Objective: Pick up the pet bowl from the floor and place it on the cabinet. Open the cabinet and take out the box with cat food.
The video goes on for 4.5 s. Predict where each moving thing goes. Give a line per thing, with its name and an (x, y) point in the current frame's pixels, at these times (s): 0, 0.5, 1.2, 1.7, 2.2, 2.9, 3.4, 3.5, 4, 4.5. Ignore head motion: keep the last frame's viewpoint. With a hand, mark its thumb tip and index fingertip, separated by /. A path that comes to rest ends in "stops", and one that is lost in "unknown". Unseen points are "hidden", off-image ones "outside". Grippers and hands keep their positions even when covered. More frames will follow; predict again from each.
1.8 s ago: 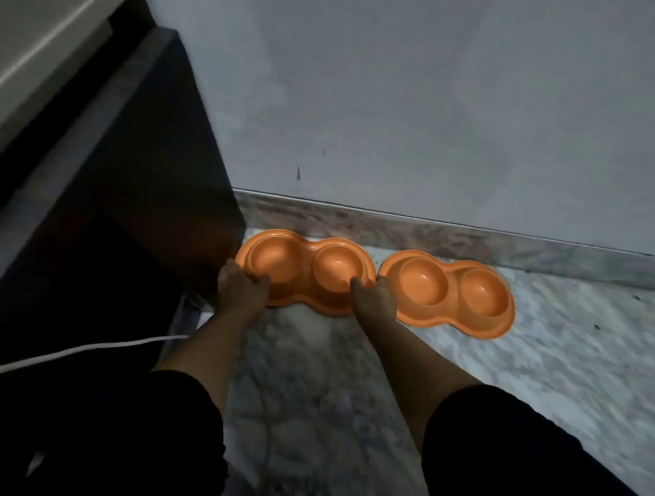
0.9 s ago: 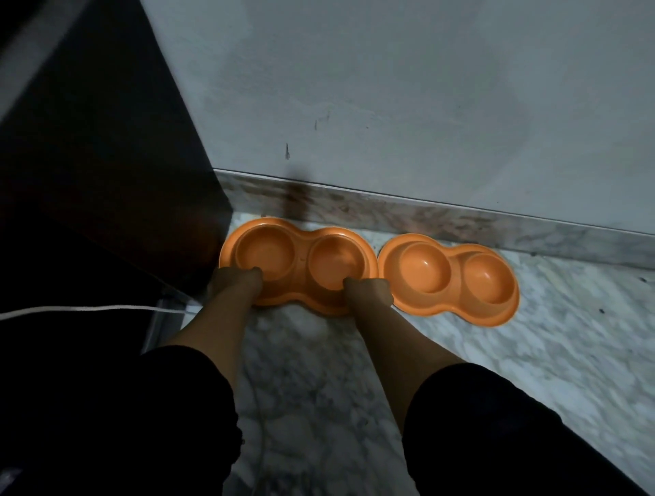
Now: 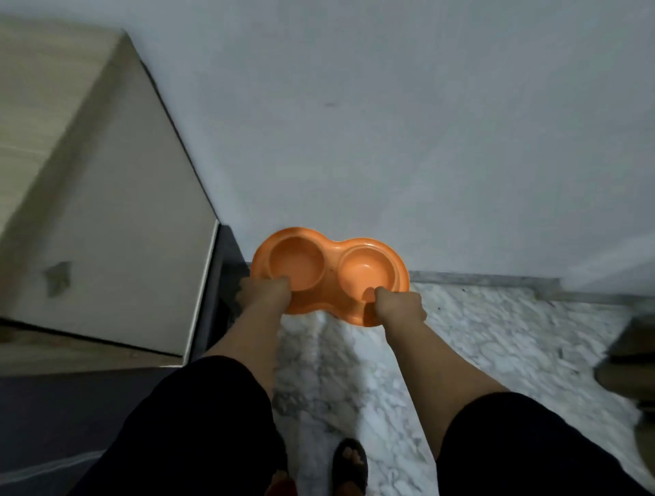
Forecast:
orange double pet bowl: (331, 275) (368, 297) outside hidden outside outside outside stops
wooden cabinet door: (77, 353) (77, 353) (77, 353) (77, 353) (77, 353) (77, 353) (77, 353) (77, 353) (77, 353) (19, 345)
left hand: (284, 276)/(254, 285) (263, 309)/(224, 318) unknown
right hand: (376, 290)/(401, 297) (499, 337)/(527, 334) unknown

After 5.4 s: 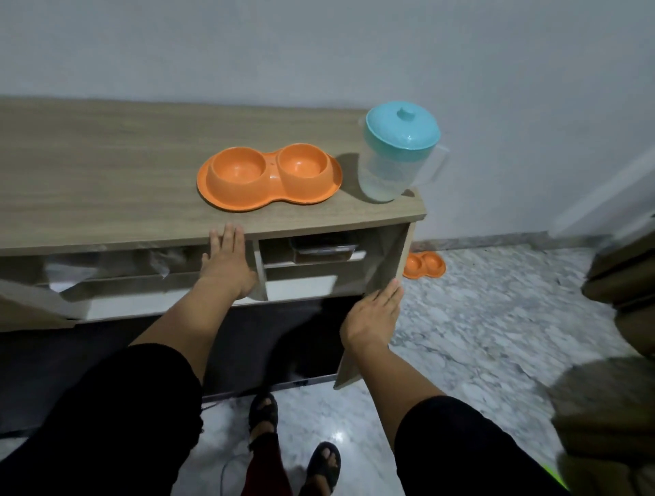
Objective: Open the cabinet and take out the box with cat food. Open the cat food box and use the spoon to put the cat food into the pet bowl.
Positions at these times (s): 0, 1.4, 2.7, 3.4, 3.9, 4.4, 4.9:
wooden cabinet door: (377, 302) (439, 307) stops
clear plastic cat food box: (323, 251) (323, 251) (326, 275) (343, 299) (342, 167) (252, 77) (238, 82)
clear lid with blue rim and label: (323, 241) (323, 241) (329, 262) (348, 281) (347, 104) (246, 20) (235, 48)
left hand: (250, 271)/(234, 223) (295, 266)/(280, 254) (302, 261)/(296, 263) (301, 271)/(302, 274) (255, 97)/(272, 117) (164, 11)/(188, 35) (196, 48)/(212, 70)
right hand: (366, 305)/(389, 284) (346, 267)/(366, 259) (350, 273)/(347, 264) (387, 294)/(373, 282) (417, 130)/(386, 143) (314, 16)/(290, 53) (283, 60)/(280, 71)

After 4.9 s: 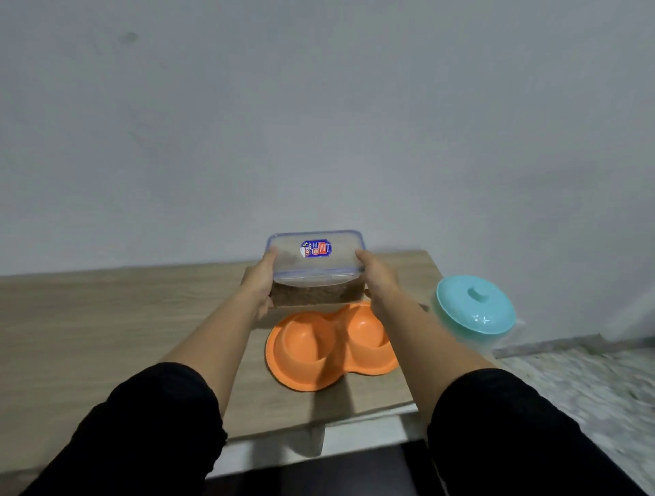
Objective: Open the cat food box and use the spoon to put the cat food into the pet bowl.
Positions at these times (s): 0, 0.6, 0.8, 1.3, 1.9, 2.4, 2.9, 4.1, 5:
clear lid with blue rim and label: (316, 251) (314, 255) (316, 256) (315, 258) (317, 256) (315, 257) (299, 232) (201, 353) (197, 354)
left hand: (279, 247)/(290, 260) (282, 253)/(281, 272) (281, 249)/(278, 267) (276, 246)/(267, 266) (312, 231)/(304, 242) (306, 232)/(301, 245) (285, 205)/(279, 223) (191, 312)/(189, 315) (279, 266)/(273, 266)
right hand: (356, 253)/(354, 262) (344, 253)/(343, 261) (353, 242)/(347, 260) (357, 244)/(355, 256) (324, 270)/(327, 274) (321, 268)/(328, 278) (321, 238)/(342, 251) (249, 302)/(256, 302) (357, 263)/(349, 269)

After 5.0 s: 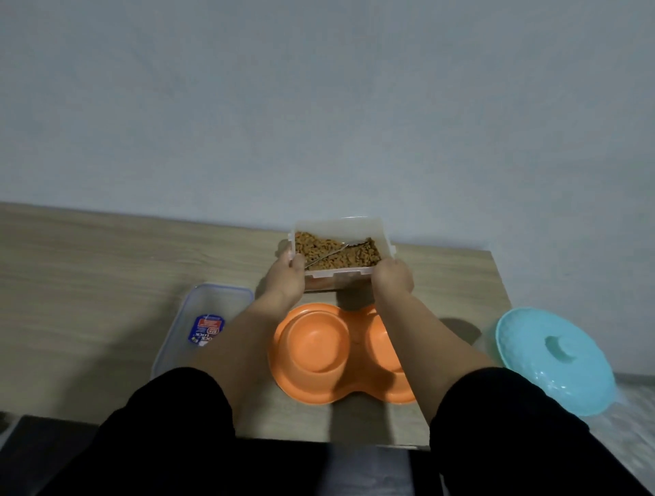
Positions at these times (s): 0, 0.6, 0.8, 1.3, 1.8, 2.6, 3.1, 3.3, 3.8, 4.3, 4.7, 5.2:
clear plastic cat food box: (339, 254) (285, 296) (267, 317) (271, 331) (226, 335) (243, 349) (212, 356) (211, 361) (224, 362) (234, 367) (233, 366) (210, 363)
metal spoon: (333, 252) (333, 252) (333, 252) (284, 287) (326, 268) (327, 279) (354, 274) (355, 286) (308, 284) (295, 314) (295, 311) (349, 279)
left hand: (298, 250)/(294, 244) (232, 277)/(232, 262) (210, 306)/(216, 280) (217, 323)/(222, 292) (166, 343)/(148, 294) (201, 376)/(160, 347) (180, 396)/(130, 397) (183, 395)/(128, 398) (199, 394)/(136, 383) (198, 401)/(146, 378) (193, 394)/(143, 377) (171, 401)/(122, 389)
right hand: (397, 262)/(386, 265) (354, 288)/(340, 299) (318, 291)/(308, 257) (253, 319)/(252, 314) (341, 264)/(320, 283) (352, 285)/(335, 298) (393, 282)/(379, 290) (381, 286)/(368, 299) (332, 283)/(319, 297) (310, 318)/(300, 335) (315, 317)/(303, 329) (385, 295)/(374, 303)

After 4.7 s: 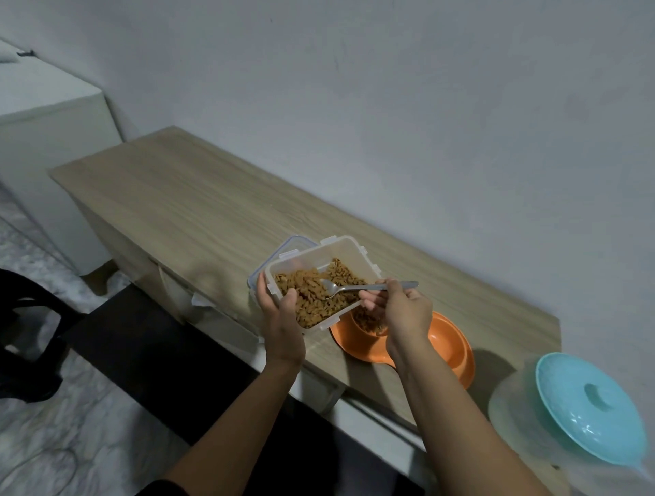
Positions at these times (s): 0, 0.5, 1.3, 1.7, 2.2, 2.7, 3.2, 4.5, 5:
clear plastic cat food box: (321, 284) (304, 279) (314, 286) (309, 289) (307, 288) (300, 282) (300, 284) (373, 261) (426, 264)
metal spoon: (360, 287) (414, 281) (362, 274) (345, 294) (374, 283) (429, 297) (360, 265) (434, 263) (434, 263)
left hand: (293, 287)/(263, 265) (275, 287)/(245, 269) (287, 292)/(258, 265) (279, 295)/(250, 266) (276, 295)/(251, 268) (270, 290)/(244, 270) (268, 288)/(245, 267) (345, 239)/(333, 217) (401, 240)/(399, 231)
right hand: (390, 279)/(379, 283) (451, 287)/(441, 287) (382, 268)/(371, 270) (362, 282)/(352, 288) (402, 281)/(393, 283) (458, 297)/(443, 296) (372, 274)/(357, 261) (418, 293)/(402, 293) (467, 288)/(454, 293)

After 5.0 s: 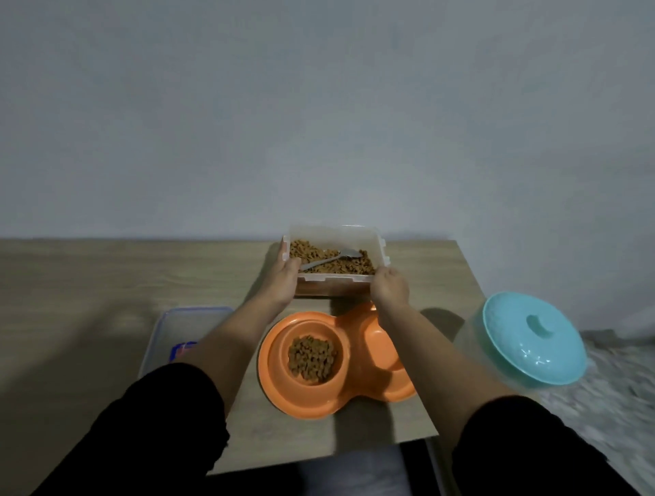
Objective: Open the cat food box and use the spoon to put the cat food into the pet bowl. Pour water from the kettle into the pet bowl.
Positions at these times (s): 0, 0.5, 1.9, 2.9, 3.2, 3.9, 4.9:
clear plastic cat food box: (334, 260) (332, 251) (361, 279) stops
clear pitcher with blue lid: (522, 345) (522, 345) (507, 351) (472, 335) (466, 340) (466, 335) (482, 332)
left hand: (297, 252)/(288, 239) (297, 247)/(289, 228) (407, 405)/(378, 377) (377, 468)/(362, 406) (371, 472)/(362, 405) (366, 479)/(363, 406) (372, 471)/(363, 405)
right hand: (384, 268)/(373, 275) (382, 259)/(371, 266) (559, 347)/(544, 309) (560, 340)/(542, 340) (550, 328)/(523, 321) (535, 318)/(507, 307) (557, 365)/(553, 370)

